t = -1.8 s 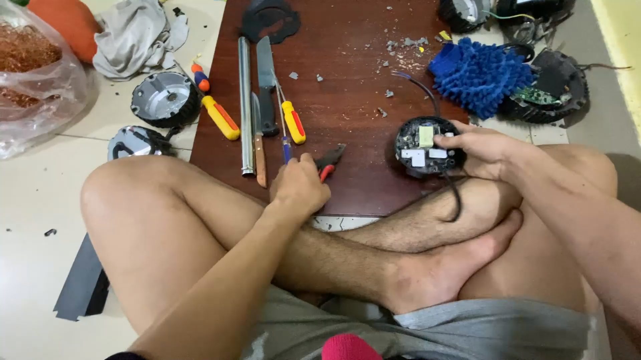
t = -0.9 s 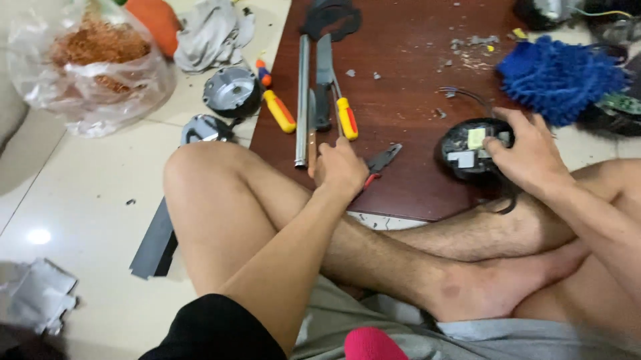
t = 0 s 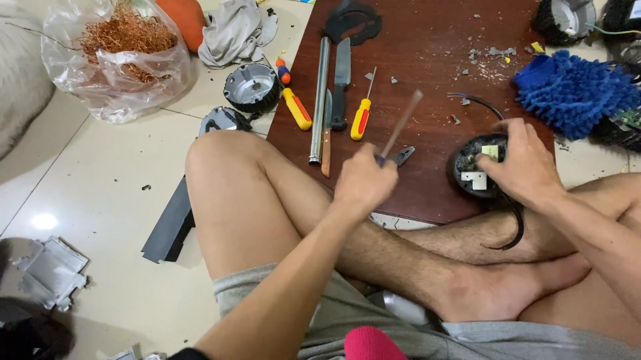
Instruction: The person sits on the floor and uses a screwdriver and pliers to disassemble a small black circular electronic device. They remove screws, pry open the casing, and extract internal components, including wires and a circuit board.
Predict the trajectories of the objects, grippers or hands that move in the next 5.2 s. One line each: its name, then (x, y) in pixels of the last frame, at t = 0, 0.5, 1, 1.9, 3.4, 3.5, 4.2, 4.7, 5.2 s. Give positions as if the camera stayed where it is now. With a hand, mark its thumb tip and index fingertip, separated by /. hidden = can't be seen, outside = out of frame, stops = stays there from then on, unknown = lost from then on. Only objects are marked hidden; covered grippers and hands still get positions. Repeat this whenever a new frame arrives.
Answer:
round black device with circuit board and cables: (485, 166) (481, 169) (473, 176) (473, 173) (489, 168) (485, 170) (478, 170) (479, 168) (472, 173)
blue-handled screwdriver: (395, 135) (429, 191) (409, 186) (448, 202) (450, 191) (450, 191) hidden hidden (429, 191)
left hand: (386, 165)/(379, 162) (412, 201)/(420, 195) (404, 189)/(406, 183) (453, 234)/(445, 219) (448, 195)/(452, 206) (448, 189)/(452, 200) (449, 219)/(443, 209) (463, 219)/(459, 207) (412, 201)/(416, 199)
right hand: (485, 160)/(503, 127) (469, 173)/(488, 136) (462, 183)/(461, 142) (465, 176)/(468, 141) (480, 166)/(495, 138) (478, 170)/(493, 141) (469, 173)/(485, 141) stops

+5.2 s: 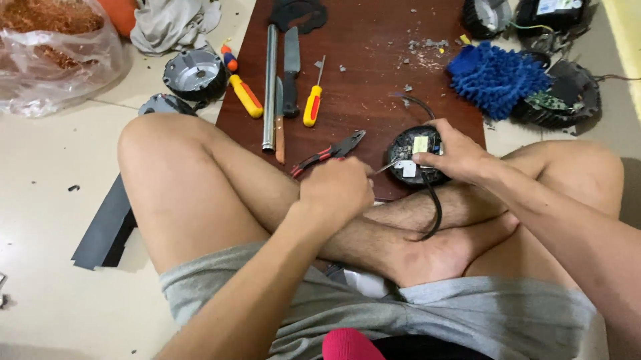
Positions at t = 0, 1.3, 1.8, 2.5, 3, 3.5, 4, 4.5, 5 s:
round black device with circuit board and cables: (418, 157) (419, 157) (412, 155) (432, 143) (429, 134) (424, 28) (428, 54) (439, 135) (432, 141)
blue-handled screwdriver: (377, 172) hidden (373, 165) (356, 141) (317, 116) (318, 121) stops
red and black pliers: (333, 152) (333, 152) (333, 152) (333, 152) (333, 152) (333, 152) (325, 109) (367, 118) (392, 117)
left hand: (362, 183)/(367, 183) (379, 166)/(380, 179) (363, 176)/(355, 177) (354, 155)/(355, 147) (328, 170)/(317, 148) (321, 158)/(317, 147) (340, 157)/(320, 158) (347, 156)/(344, 149) (378, 144)/(370, 134)
right hand: (414, 160)/(424, 126) (410, 162)/(418, 126) (405, 157)/(418, 125) (427, 145)/(450, 118) (423, 135)/(446, 129) (425, 44)/(441, 1) (438, 71)/(444, 34) (446, 121)/(465, 119) (435, 129)/(451, 118)

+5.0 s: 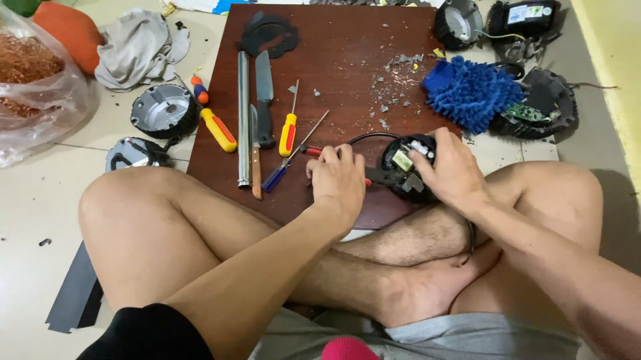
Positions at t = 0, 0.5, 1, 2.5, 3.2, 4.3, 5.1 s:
round black device with circuit board and cables: (413, 167) (415, 168) (421, 164) (421, 141) (413, 143) (415, 153) (426, 158)
blue-handled screwdriver: (295, 151) (295, 151) (295, 151) (295, 151) (295, 151) (295, 151) (354, 185)
red and black pliers: (361, 172) (371, 188) (375, 189) (367, 191) (325, 190) (315, 183) (315, 183)
left hand: (357, 173)/(348, 161) (373, 190)/(358, 185) (374, 193)/(367, 188) (365, 210)/(362, 212) (331, 203)/(323, 205) (306, 181)/(300, 166) (337, 199)/(342, 186)
right hand: (415, 155)/(431, 141) (412, 148)/(430, 142) (428, 134)/(438, 138) (406, 166)/(403, 152) (417, 137)/(443, 134) (417, 142)/(429, 131) (410, 156)/(421, 134)

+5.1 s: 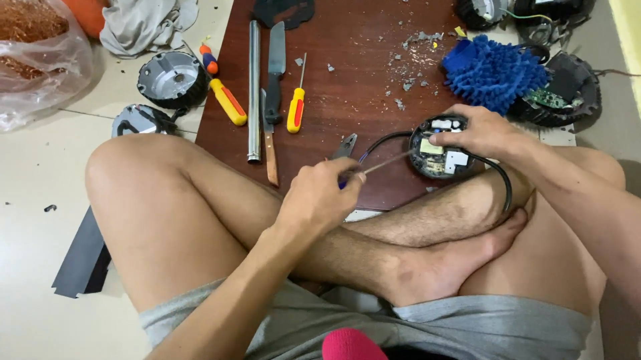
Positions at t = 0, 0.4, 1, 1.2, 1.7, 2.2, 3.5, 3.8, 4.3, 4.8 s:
blue-handled screwdriver: (373, 168) (370, 182) (378, 189) (371, 187) (393, 184) (390, 185) hidden (413, 177) (397, 159) (387, 169)
left hand: (357, 181)/(360, 169) (356, 187)/(367, 180) (363, 206)/(367, 204) (354, 195)/(363, 189) (369, 203)/(370, 197) (375, 190)/(383, 188) (398, 167)/(394, 168) (418, 203)/(413, 192) (384, 185)/(386, 185) (381, 177)/(385, 172)
right hand: (427, 144)/(438, 122) (424, 148)/(430, 125) (424, 151)/(434, 132) (423, 152)/(434, 133) (437, 151)/(442, 133) (424, 156)/(428, 133) (432, 144)/(446, 129) (430, 144)/(447, 132) (427, 143)/(449, 133) (439, 143)/(449, 137)

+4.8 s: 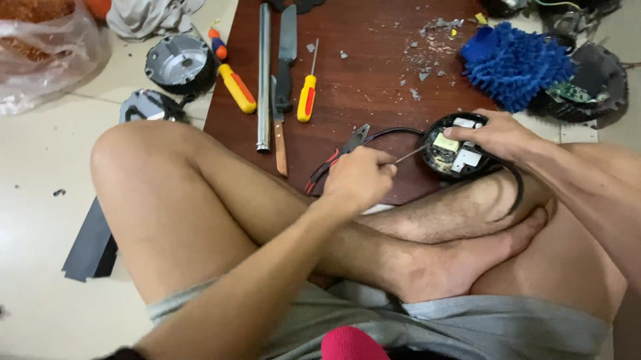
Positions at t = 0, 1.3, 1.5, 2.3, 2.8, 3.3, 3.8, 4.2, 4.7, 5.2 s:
round black device with circuit board and cables: (457, 146) (446, 149) (442, 157) (442, 151) (442, 151) (440, 152) (441, 150) (441, 146) stops
blue-handled screwdriver: (395, 163) (393, 164) (390, 166) (381, 176) (381, 176) (384, 179) (403, 184) (392, 194) (395, 189) (397, 183)
left hand: (388, 171)/(392, 166) (377, 184)/(373, 188) (389, 188)/(386, 186) (375, 191)/(380, 181) (374, 192)/(378, 181) (376, 200)/(378, 188) (387, 212)/(388, 210) (379, 205)/(390, 197) (446, 203)/(431, 205) (394, 195)/(401, 189)
right hand: (448, 137)/(458, 131) (438, 138)/(451, 135) (430, 148)/(443, 142) (435, 139)/(452, 134) (434, 139)/(453, 134) (445, 132)/(467, 126) (448, 128)/(465, 125) (444, 130)/(467, 127) (440, 130)/(462, 124) (446, 130)/(475, 122)

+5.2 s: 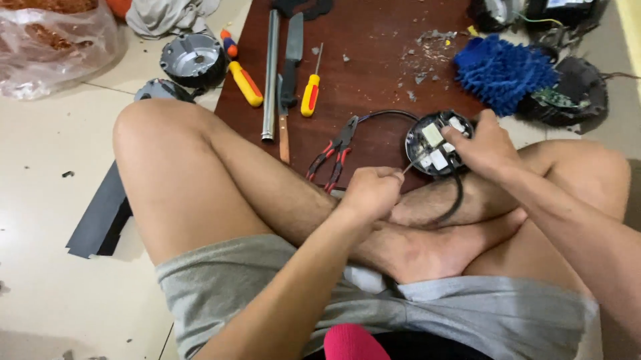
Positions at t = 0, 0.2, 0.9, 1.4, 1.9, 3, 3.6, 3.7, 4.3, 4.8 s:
blue-handled screwdriver: (403, 172) (391, 171) (390, 169) (403, 172) (381, 172) (379, 166) (422, 169) (416, 172) (401, 164) (427, 156)
left hand: (399, 182)/(405, 179) (384, 183)/(387, 175) (381, 178)/(385, 181) (397, 180)/(401, 181) (371, 181)/(381, 186) (368, 172)/(378, 169) (420, 197)/(413, 181) (410, 205)/(406, 178) (394, 173)/(402, 169) (439, 177)/(421, 165)
right hand: (449, 130)/(477, 124) (427, 115)/(445, 115) (426, 131)/(439, 127) (448, 122)/(470, 121) (437, 135)/(462, 127) (423, 131)/(441, 122) (442, 118)/(454, 120) (439, 117)/(454, 118) (425, 115)/(447, 115) (442, 115)/(458, 116)

